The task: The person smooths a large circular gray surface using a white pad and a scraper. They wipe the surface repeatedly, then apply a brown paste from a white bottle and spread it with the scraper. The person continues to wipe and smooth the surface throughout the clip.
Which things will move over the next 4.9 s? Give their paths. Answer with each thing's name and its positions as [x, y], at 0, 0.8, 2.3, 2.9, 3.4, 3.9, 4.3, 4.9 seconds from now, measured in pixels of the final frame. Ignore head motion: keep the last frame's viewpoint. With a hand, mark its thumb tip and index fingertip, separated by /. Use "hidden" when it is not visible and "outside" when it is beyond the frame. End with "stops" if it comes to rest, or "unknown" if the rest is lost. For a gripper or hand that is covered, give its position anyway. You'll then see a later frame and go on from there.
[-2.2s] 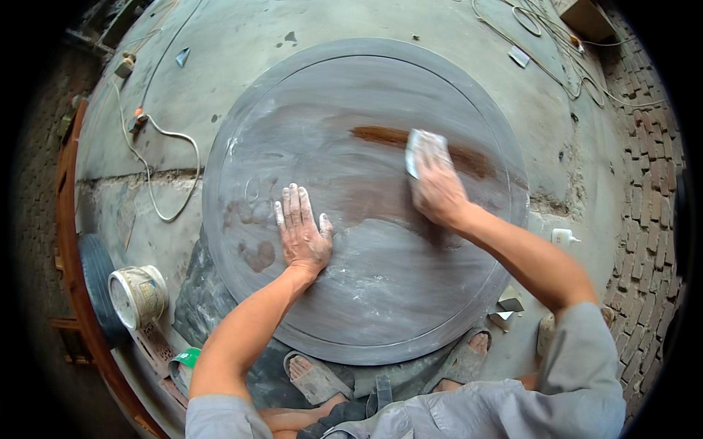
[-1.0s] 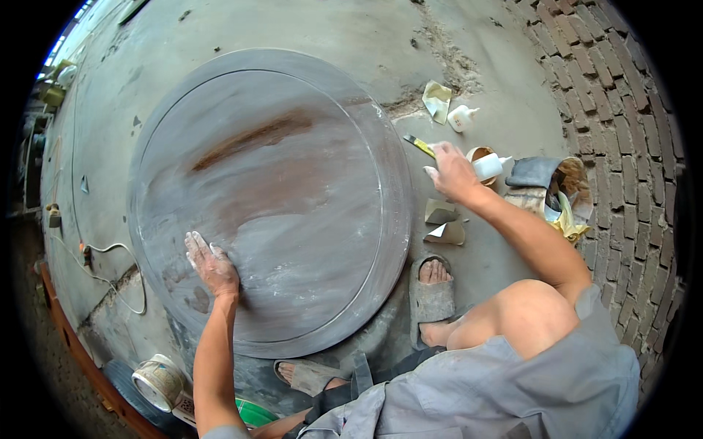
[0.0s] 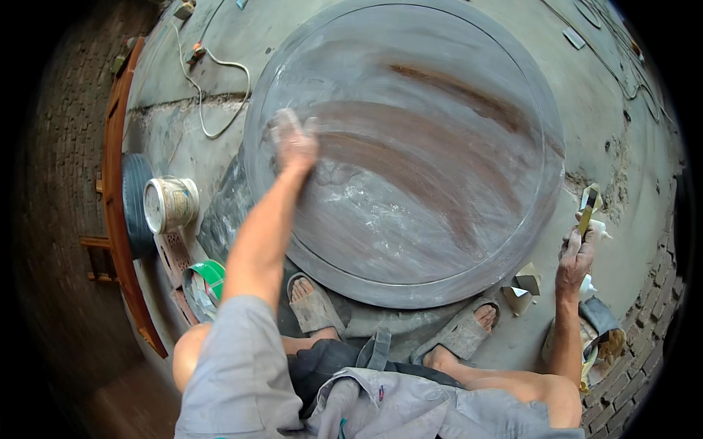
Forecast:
yellow-handled scraper: [587, 215] [555, 202] [560, 157] [547, 158] [530, 140] [537, 143] [534, 139] [521, 126]
left hand: [319, 125]/[292, 113] [311, 171]/[288, 155] [333, 106]/[312, 92] [312, 104]/[292, 94] [314, 103]/[293, 94] unknown
right hand: [577, 232]/[575, 216] [550, 217]/[547, 203] [565, 185]/[558, 154] [549, 176]/[535, 147] [540, 166]/[523, 136] [544, 163]/[525, 131] [540, 157]/[521, 128] [530, 143]/[510, 117]

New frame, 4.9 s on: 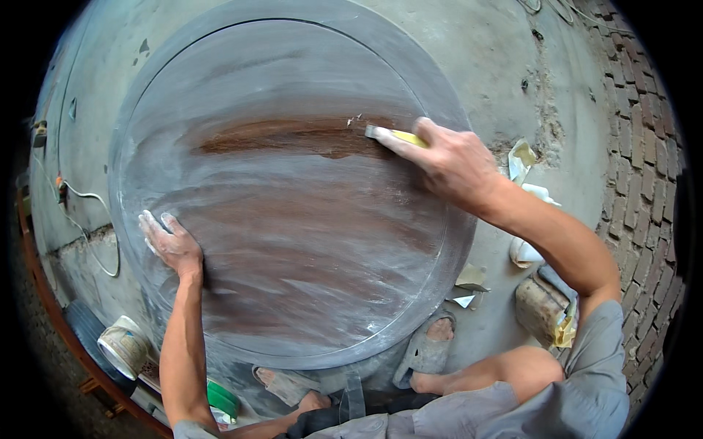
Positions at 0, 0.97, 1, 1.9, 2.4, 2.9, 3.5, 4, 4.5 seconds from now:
yellow-handled scraper: [399, 136] [404, 151] [405, 148] [401, 148] [385, 136] [425, 150] [415, 130] [420, 128] [359, 121]
right hand: [419, 150]/[379, 130] [431, 170]/[392, 147] [433, 170]/[393, 147] [416, 163]/[375, 141] [415, 154]/[371, 132] [439, 165]/[400, 142] [437, 145]/[399, 127] [435, 143]/[395, 125] [392, 137]/[348, 121]

